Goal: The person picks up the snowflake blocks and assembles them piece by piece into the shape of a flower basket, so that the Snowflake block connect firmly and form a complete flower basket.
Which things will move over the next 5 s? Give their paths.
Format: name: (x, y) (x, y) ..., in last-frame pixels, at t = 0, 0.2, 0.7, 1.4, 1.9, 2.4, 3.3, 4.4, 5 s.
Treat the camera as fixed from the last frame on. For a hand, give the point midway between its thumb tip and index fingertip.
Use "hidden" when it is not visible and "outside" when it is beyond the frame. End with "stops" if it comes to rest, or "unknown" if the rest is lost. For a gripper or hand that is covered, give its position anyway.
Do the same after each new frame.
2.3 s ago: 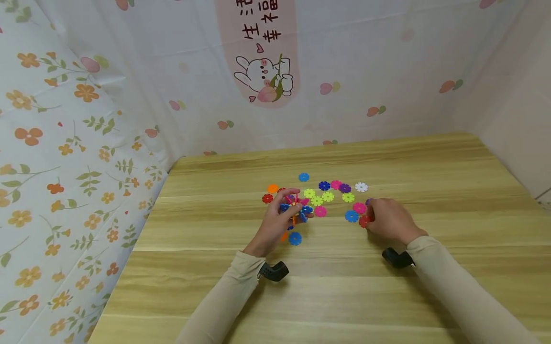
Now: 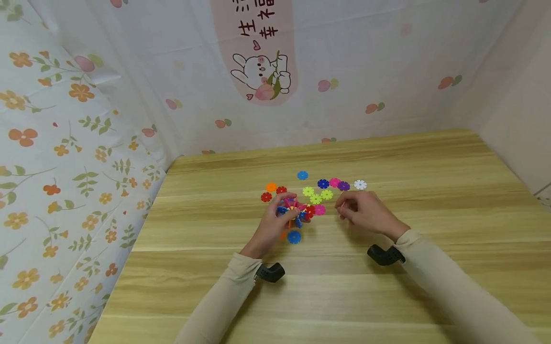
red snowflake block: (309, 211) (309, 216) (313, 218) (316, 221) (317, 226) (319, 229) (296, 224) (296, 226) (301, 229)
light blue snowflake block: (349, 214) (349, 214) (345, 218) (321, 207) (319, 211) (317, 211) (309, 218) (311, 220) (315, 223)
purple snowflake block: (371, 200) (371, 200) (371, 200) (371, 200) (371, 200) (371, 200) hidden (330, 204) (320, 210)
left hand: (301, 202) (303, 205) (306, 206) (311, 207) (313, 208) (313, 208) (302, 199) (305, 199) (309, 201)
right hand: (340, 212) (352, 215) (350, 217) (327, 207) (324, 212) (322, 213) (364, 200) (337, 202) (328, 209)

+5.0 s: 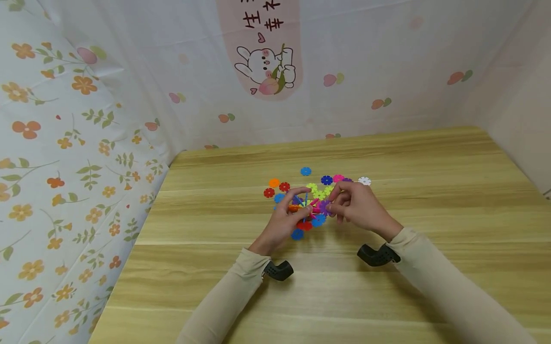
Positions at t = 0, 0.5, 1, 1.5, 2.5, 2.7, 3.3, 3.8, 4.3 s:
multicolored snowflake block assembly: (305, 209) (307, 209) (301, 211) (300, 210) (304, 210) (304, 210) (307, 212) (305, 195) (301, 199)
red snowflake block: (305, 226) (310, 227) (296, 225) (295, 223) (295, 222) (297, 224) (300, 228) (286, 188) (282, 193)
light blue snowflake block: (319, 220) (322, 220) (309, 223) (307, 219) (308, 220) (310, 222) (313, 227) (302, 203) hidden
purple snowflake block: (325, 206) (325, 208) (316, 214) (314, 209) (319, 210) (320, 213) (323, 218) (315, 204) (299, 213)
pink snowflake block: hidden hidden hidden (360, 201) (325, 197) (324, 199) (321, 202) (320, 201) (313, 208)
left hand: (313, 198) (315, 200) (304, 204) (302, 202) (309, 200) (311, 201) (315, 204) (297, 183) (302, 190)
right hand: (332, 206) (330, 207) (345, 201) (363, 201) (327, 197) (326, 198) (324, 204) (328, 194) (333, 197)

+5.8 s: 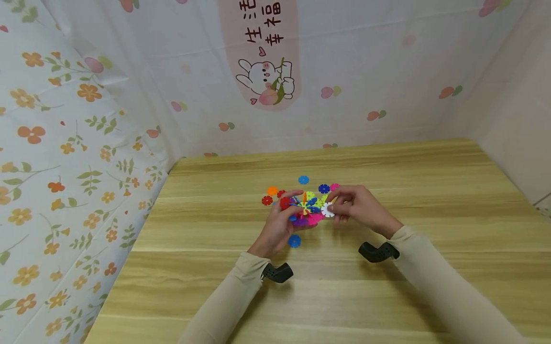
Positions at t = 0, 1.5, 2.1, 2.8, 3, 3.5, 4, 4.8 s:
red snowflake block: (286, 203) (289, 203) (283, 203) (282, 202) (282, 203) (285, 202) (286, 204) (295, 191)
purple snowflake block: (300, 222) (303, 224) (291, 225) (288, 224) (289, 225) (290, 226) (292, 228) hidden
pink snowflake block: (314, 218) (316, 221) (303, 225) (301, 226) (302, 226) (302, 229) (304, 230) (292, 218)
white snowflake block: (328, 209) (322, 210) (314, 216) (312, 219) (313, 217) (314, 222) (315, 223) (305, 220)
neon yellow snowflake block: hidden hidden (326, 199) (331, 209) (333, 211) (323, 205) (318, 209) (315, 214)
right hand: (332, 206) (327, 207) (333, 202) (335, 211) (337, 210) (326, 204) (321, 207) (321, 208)

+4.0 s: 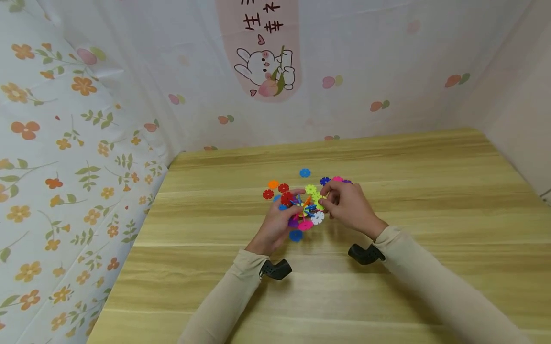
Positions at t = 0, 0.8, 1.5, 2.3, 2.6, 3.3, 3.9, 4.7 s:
multicolored snowflake block assembly: (305, 210) (303, 201) (302, 206) (299, 206) (299, 206) (301, 209) (293, 210) (295, 211)
red snowflake block: (288, 198) (297, 184) (294, 189) (292, 189) (292, 189) (296, 191) (290, 192) (292, 193)
light blue snowflake block: hidden (287, 192) (284, 198) (283, 198) (283, 198) (284, 198) (277, 199) (280, 200)
pink snowflake block: (306, 225) (294, 212) (293, 219) (292, 220) (292, 220) (293, 223) (283, 222) (283, 223)
white snowflake block: (318, 218) (307, 214) (305, 221) (303, 221) (303, 222) (304, 226) (295, 226) (294, 228)
neon yellow snowflake block: (320, 203) (317, 208) (315, 213) (314, 212) (314, 212) (315, 216) (306, 219) (307, 220)
neon yellow snowflake block: hidden (352, 192) (347, 190) (325, 192) (320, 195) (317, 201) (309, 205) (311, 207)
pink snowflake block: (323, 208) (323, 208) (323, 208) (323, 208) (323, 208) (322, 206) (320, 206) (317, 194)
left hand: (306, 199) (296, 193) (299, 194) (302, 197) (303, 196) (301, 196) (296, 199) (299, 203)
right hand: (323, 201) (323, 202) (352, 196) (329, 193) (323, 194) (319, 198) (325, 209) (320, 193)

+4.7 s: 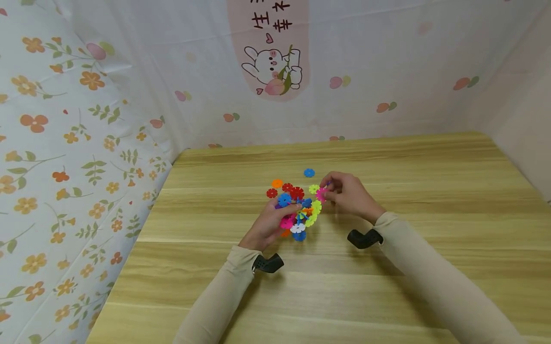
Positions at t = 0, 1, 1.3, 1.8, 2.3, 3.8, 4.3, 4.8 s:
multicolored snowflake block assembly: (300, 211) (305, 215) (303, 215) (313, 204) (314, 193) (303, 188) (293, 197) (300, 203)
red snowflake block: (297, 193) (304, 197) (303, 197) (314, 186) (318, 177) (298, 201) (287, 211) (291, 218)
light blue snowflake block: (284, 200) (291, 203) (289, 202) (301, 190) (305, 181) (287, 193) hidden hidden
pink snowflake block: (287, 223) (293, 227) (289, 226) (297, 213) (303, 202) (296, 177) hidden hidden
white snowflake block: (298, 227) (303, 233) (299, 232) (309, 220) (313, 209) hidden (299, 183) (306, 189)
neon yellow snowflake block: (311, 220) (317, 227) (313, 227) (323, 216) (325, 206) hidden hidden hidden
neon yellow snowflake block: (316, 207) (322, 216) (320, 217) (329, 206) (330, 198) hidden hidden hidden
pink snowflake block: (322, 194) (316, 202) (315, 202) (326, 190) (329, 181) (307, 201) (299, 212) (304, 219)
left hand: (303, 203) (308, 203) (307, 203) (294, 190) (292, 184) (293, 174) (291, 189) (300, 193)
right hand: (325, 193) (319, 203) (318, 203) (328, 190) (332, 182) (312, 209) (338, 190) (347, 190)

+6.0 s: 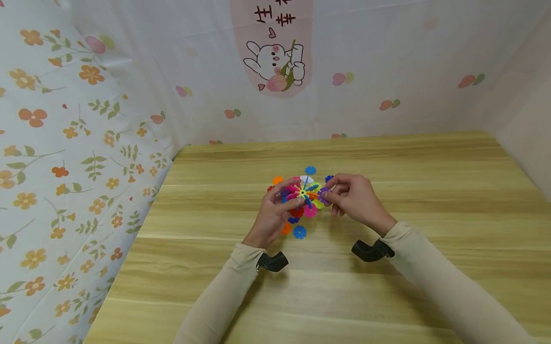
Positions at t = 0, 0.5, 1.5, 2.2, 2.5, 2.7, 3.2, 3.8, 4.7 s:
multicolored snowflake block assembly: (302, 197) (304, 198) (290, 192) (288, 190) (291, 189) (294, 187) (295, 187) (303, 200) (297, 206)
red snowflake block: (297, 212) (294, 210) (288, 205) (288, 202) (292, 202) (294, 202) (303, 207) (315, 212) (314, 210)
white snowflake block: (306, 181) (305, 179) hidden hidden (286, 173) (287, 170) (289, 169) (285, 191) hidden
pink snowflake block: (310, 211) (312, 212) (300, 201) (299, 197) (301, 197) (303, 199) hidden hidden hidden
purple snowflake block: (325, 195) (324, 197) (306, 182) (304, 177) (309, 177) (312, 178) (314, 180) (315, 181) (299, 183)
neon yellow snowflake block: hidden hidden (312, 204) (316, 198) (313, 194) (312, 192) (309, 196) (322, 196) hidden
left hand: (304, 189) (309, 192) (288, 182) (286, 180) (292, 180) (295, 180) (300, 184) (297, 187) (301, 198)
right hand: (327, 194) (326, 195) (318, 210) (317, 200) (317, 193) (315, 192) (315, 194) (324, 190) (337, 181)

